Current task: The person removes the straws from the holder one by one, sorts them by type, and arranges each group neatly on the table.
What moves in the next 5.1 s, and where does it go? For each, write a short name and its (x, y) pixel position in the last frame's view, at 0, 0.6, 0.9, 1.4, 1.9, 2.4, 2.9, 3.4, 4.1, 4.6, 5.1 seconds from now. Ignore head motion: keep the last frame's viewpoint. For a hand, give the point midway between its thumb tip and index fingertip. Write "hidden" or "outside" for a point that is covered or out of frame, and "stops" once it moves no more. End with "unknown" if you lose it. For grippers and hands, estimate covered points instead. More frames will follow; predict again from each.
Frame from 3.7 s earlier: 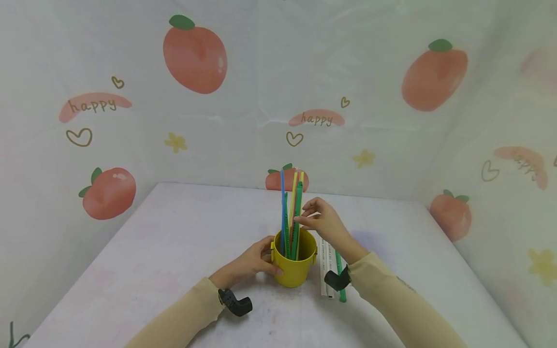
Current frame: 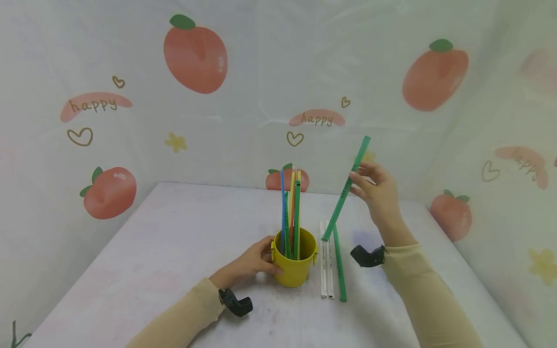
green wrapped straw: (346, 189) (360, 205) (360, 220) (356, 242) (351, 254) (348, 259) stops
right hand: (351, 170) (364, 181) (364, 195) (355, 218) (347, 231) (344, 238) stops

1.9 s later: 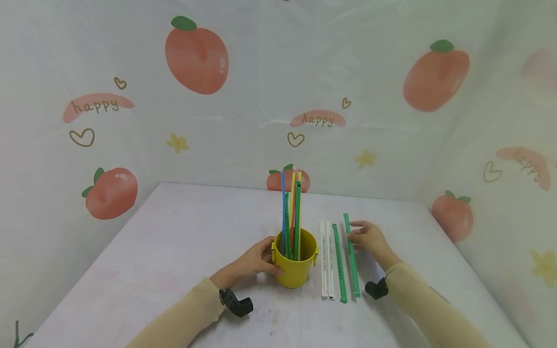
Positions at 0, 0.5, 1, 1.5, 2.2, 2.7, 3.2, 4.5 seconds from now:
green wrapped straw: (352, 255) (349, 260) (348, 263) (348, 263) (348, 263) (349, 263) (349, 263) (354, 294)
right hand: (348, 232) (345, 239) (343, 240) (344, 241) (344, 242) (345, 242) (346, 243) (327, 198)

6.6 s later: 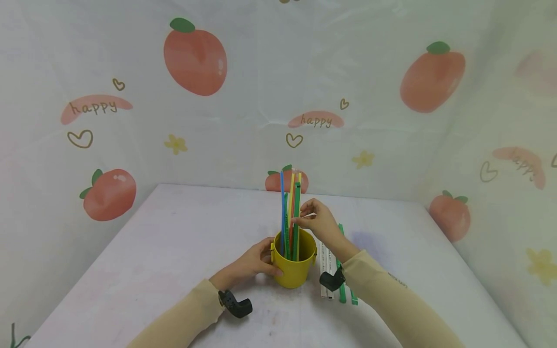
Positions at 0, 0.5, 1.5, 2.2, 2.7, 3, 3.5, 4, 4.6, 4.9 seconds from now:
right hand: (294, 216) (294, 216) (293, 215) (293, 217) (296, 216) (296, 215) (294, 218) (304, 206) (309, 203) (304, 208)

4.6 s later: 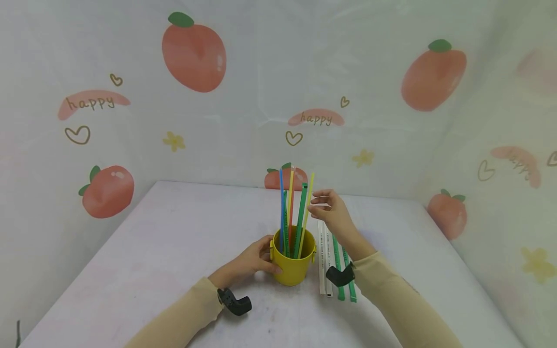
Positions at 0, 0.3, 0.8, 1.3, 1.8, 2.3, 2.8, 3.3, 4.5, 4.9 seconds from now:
green wrapped straw: (300, 220) (299, 221) (295, 221) (295, 221) (301, 223) (304, 223) (302, 223) (307, 217) (360, 198) (362, 223)
right hand: (309, 201) (303, 206) (301, 205) (297, 204) (294, 206) (296, 207) (299, 210) (307, 201) (367, 171) (364, 193)

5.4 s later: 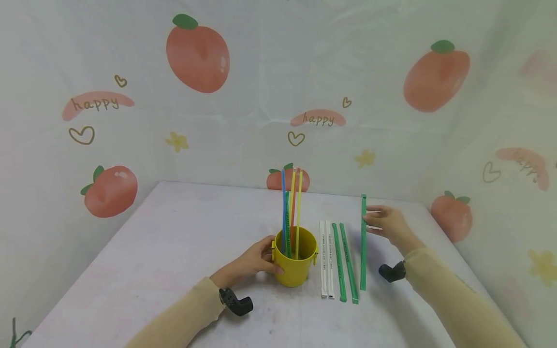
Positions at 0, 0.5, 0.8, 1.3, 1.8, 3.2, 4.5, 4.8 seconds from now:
green wrapped straw: (363, 242) (360, 258) (358, 261) (357, 263) (356, 264) (357, 265) (367, 296) (367, 296)
right hand: (364, 213) (358, 231) (354, 235) (352, 238) (352, 239) (354, 238) (309, 194) (293, 204)

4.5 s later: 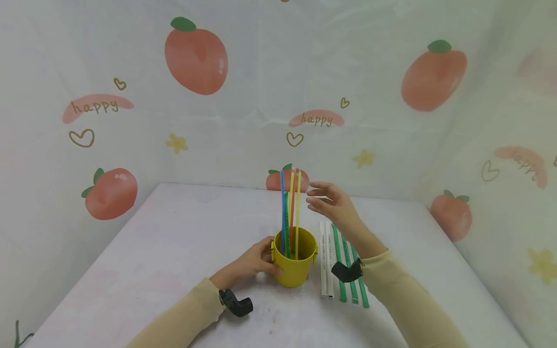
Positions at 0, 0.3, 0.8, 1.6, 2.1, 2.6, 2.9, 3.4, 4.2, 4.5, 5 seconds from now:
green wrapped straw: (287, 226) (287, 226) (287, 226) (286, 226) (289, 226) (297, 217) (308, 202) (339, 182) (360, 218) (368, 232) (370, 253)
right hand: (308, 194) (291, 205) (284, 215) (284, 225) (287, 223) (297, 206) (309, 191) (343, 166) (362, 197) (367, 211) (365, 233)

